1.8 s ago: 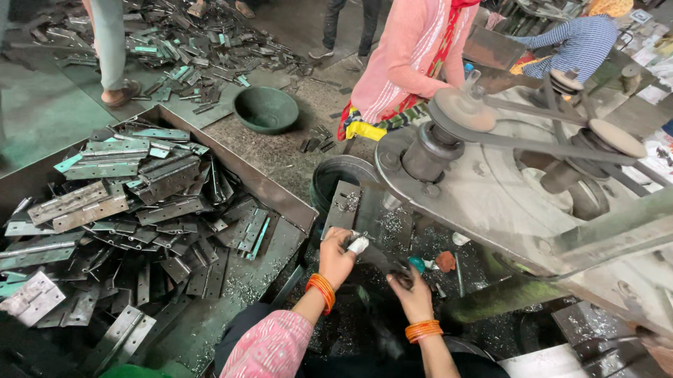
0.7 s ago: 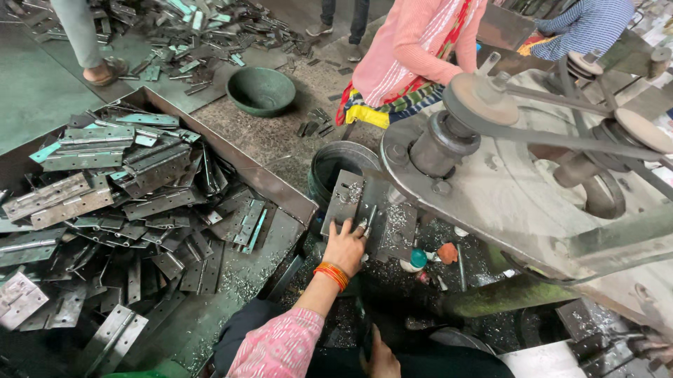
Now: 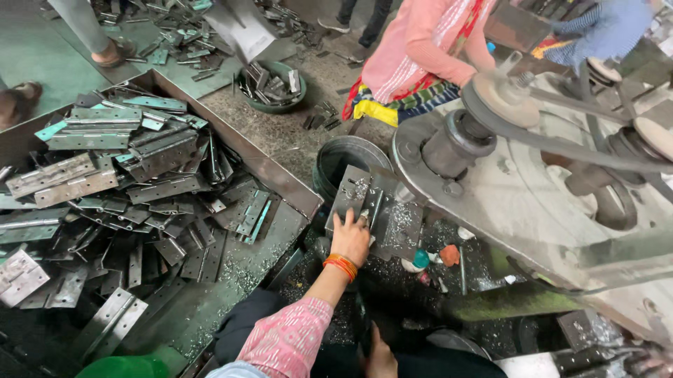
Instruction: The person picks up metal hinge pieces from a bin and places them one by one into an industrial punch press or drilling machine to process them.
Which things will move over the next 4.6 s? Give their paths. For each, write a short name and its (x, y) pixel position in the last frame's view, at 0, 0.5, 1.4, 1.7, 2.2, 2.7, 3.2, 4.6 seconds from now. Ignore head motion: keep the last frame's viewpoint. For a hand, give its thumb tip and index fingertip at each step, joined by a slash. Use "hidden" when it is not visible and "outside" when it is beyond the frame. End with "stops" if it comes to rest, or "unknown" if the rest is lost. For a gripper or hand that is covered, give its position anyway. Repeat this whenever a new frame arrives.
dark steel hinge: (374, 211) (369, 204) (375, 193) (354, 197) hidden hidden hidden hidden
grey steel hinge: (248, 212) (248, 212) (248, 212) (248, 212) (249, 211) (237, 214) (376, 228) (376, 202)
dark machine lever handle: (359, 310) (359, 302) (358, 308) (365, 308) (360, 280) (358, 279) (370, 293) (370, 295)
left hand: (364, 238)/(363, 231) (369, 229)/(368, 219) (371, 227)/(369, 211) (351, 223)/(349, 210) (245, 227)/(236, 212) (243, 223)/(223, 211) (360, 255)/(370, 237) (359, 247)/(366, 237)
right hand: (361, 350)/(376, 318) (368, 340)/(380, 305) (359, 343)/(375, 311) (365, 340)/(381, 304) (379, 322)/(387, 288) (373, 320)/(382, 289) (374, 324)/(384, 297) (378, 331)/(387, 299)

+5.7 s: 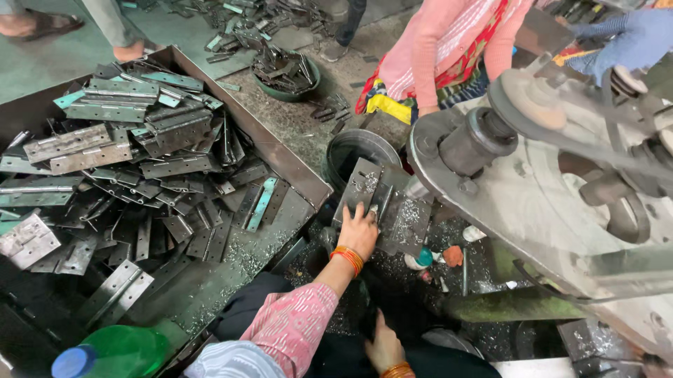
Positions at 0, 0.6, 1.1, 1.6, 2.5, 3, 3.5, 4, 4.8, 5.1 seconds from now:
grey steel hinge: (383, 205) (377, 188) (377, 188) (377, 183) (372, 223) (376, 226) (400, 232) (378, 221) (385, 206) (385, 201)
dark machine lever handle: (365, 297) (359, 295) (361, 300) (363, 288) (367, 284) (365, 283) (372, 291) (372, 291) (369, 284) (360, 301)
left hand: (371, 228)/(372, 218) (374, 225)/(373, 213) (375, 219)/(373, 206) (376, 213)/(376, 199) (362, 254)/(361, 243) (369, 252)/(369, 242) (372, 218)/(377, 209) (367, 257)/(366, 231) (367, 239)/(367, 233) (371, 230)/(369, 224)
right hand: (365, 333)/(382, 303) (361, 340)/(375, 307) (361, 335)/(377, 307) (367, 332)/(381, 300) (369, 315)/(381, 288) (368, 313)/(382, 287) (411, 250)/(419, 243) (376, 269)/(382, 241) (371, 326)/(387, 293) (355, 342)/(375, 309)

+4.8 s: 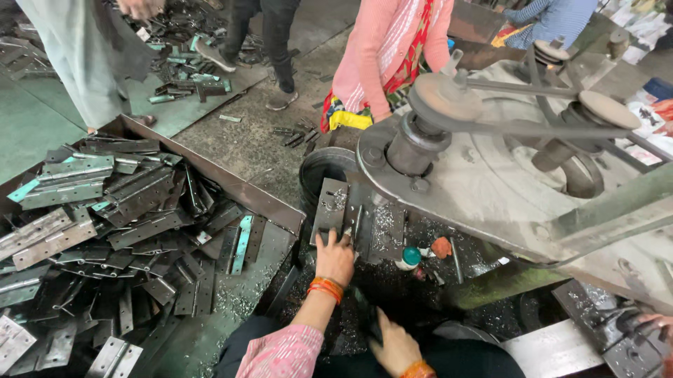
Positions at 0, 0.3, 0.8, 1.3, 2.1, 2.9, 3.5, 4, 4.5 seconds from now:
grey steel hinge: (354, 224) (354, 219) (351, 215) (349, 207) hidden hidden hidden hidden hidden
dark steel hinge: (226, 248) (226, 248) (226, 248) (226, 248) (226, 248) (228, 256) (354, 216) (356, 206) (357, 208)
dark machine lever handle: (361, 302) (358, 321) (358, 308) (357, 306) (349, 300) (349, 295) (363, 306) (363, 303) (356, 321)
left hand: (348, 259)/(347, 252) (350, 249)/(348, 243) (351, 243)/(351, 234) (353, 248)/(348, 234) (305, 243)/(297, 234) (228, 268)/(220, 264) (359, 281)/(359, 254) (351, 266)/(362, 246) (349, 258)/(349, 245)
right hand: (372, 344)/(381, 307) (361, 364)/(375, 325) (369, 348)/(377, 311) (371, 349)/(378, 309) (373, 340)/(379, 304) (376, 333)/(382, 298) (368, 333)/(375, 301) (371, 337)/(379, 302) (364, 365)/(376, 326)

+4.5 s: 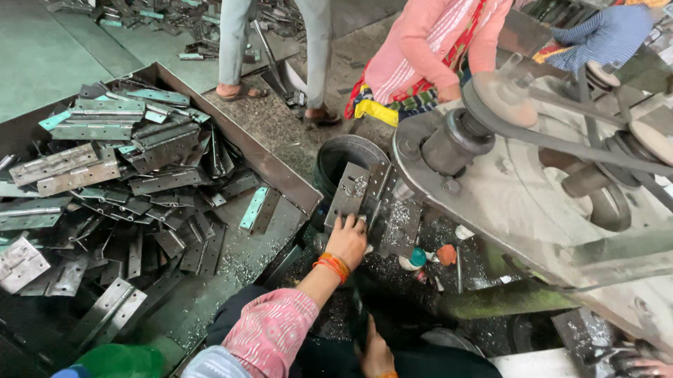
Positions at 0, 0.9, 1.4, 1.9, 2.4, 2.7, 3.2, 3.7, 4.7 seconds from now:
dark steel hinge: (377, 196) (374, 206) (374, 200) (376, 202) (374, 197) (373, 191) (377, 188) (375, 196) (386, 249)
dark machine lever handle: (356, 306) (365, 292) (359, 300) (353, 309) (367, 295) (361, 304) (359, 305) (361, 295) (371, 301)
left hand: (362, 243)/(363, 230) (365, 232)/(363, 228) (365, 232)/(365, 224) (362, 234)/(364, 225) (367, 226)/(366, 215) (365, 221)/(366, 209) (368, 222)/(367, 212) (365, 228)/(367, 214) (365, 239)/(363, 230)
right hand: (357, 349)/(374, 314) (369, 330)/(381, 300) (360, 337)/(375, 305) (352, 342)/(371, 313) (370, 331)/(382, 299) (360, 345)/(375, 311) (358, 346)/(374, 310) (364, 335)/(378, 303) (390, 285)/(406, 266)

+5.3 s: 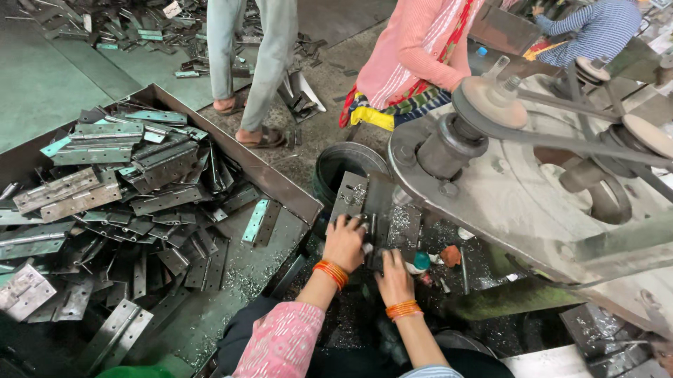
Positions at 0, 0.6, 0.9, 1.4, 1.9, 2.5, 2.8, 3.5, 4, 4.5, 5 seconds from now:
dark steel hinge: (372, 229) (373, 223) (375, 227) (374, 213) (372, 213) (373, 214) (375, 211) (380, 217) (373, 211) (380, 209) (375, 199)
dark machine lever handle: (373, 305) (362, 314) (366, 308) (365, 304) (365, 303) (370, 295) (368, 309) (366, 320) (371, 302) (368, 313) (364, 311)
left hand: (366, 248)/(363, 229) (362, 259)/(363, 243) (363, 254)/(362, 242) (364, 237)/(364, 226) (368, 243)/(364, 240) (369, 245)/(365, 242) (370, 242)/(367, 240) (374, 243)/(370, 239) (367, 234)/(366, 234) (371, 244)/(370, 234) (369, 232)/(366, 222)
right hand: (378, 274)/(384, 251) (364, 355)/(382, 321) (368, 349)/(383, 315) (369, 344)/(383, 313) (370, 343)/(383, 308) (376, 329)/(386, 296) (370, 345)/(383, 311) (367, 348)/(382, 318) (377, 335)/(386, 302) (369, 348)/(383, 314) (371, 351)/(381, 315)

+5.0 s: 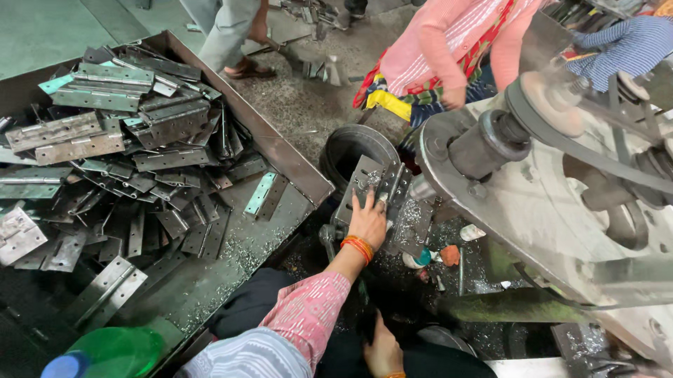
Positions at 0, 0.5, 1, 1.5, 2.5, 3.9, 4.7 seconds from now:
teal and brown hinge: (266, 195) (266, 195) (266, 195) (266, 195) (260, 200) (394, 187) (391, 183)
dark machine lever handle: (363, 297) (372, 284) (368, 294) (364, 277) (368, 262) (373, 283) (367, 286)
left hand: (382, 221)/(379, 210) (379, 219)/(380, 204) (384, 217)/(380, 209) (346, 202)/(338, 191) (258, 209)/(245, 194) (373, 238)/(383, 228) (375, 226)/(372, 224)
right hand: (367, 336)/(380, 303) (376, 323)/(390, 293) (369, 335)/(385, 301) (370, 322)/(385, 290) (383, 306)/(394, 274) (374, 319)/(388, 288) (368, 326)/(384, 294)

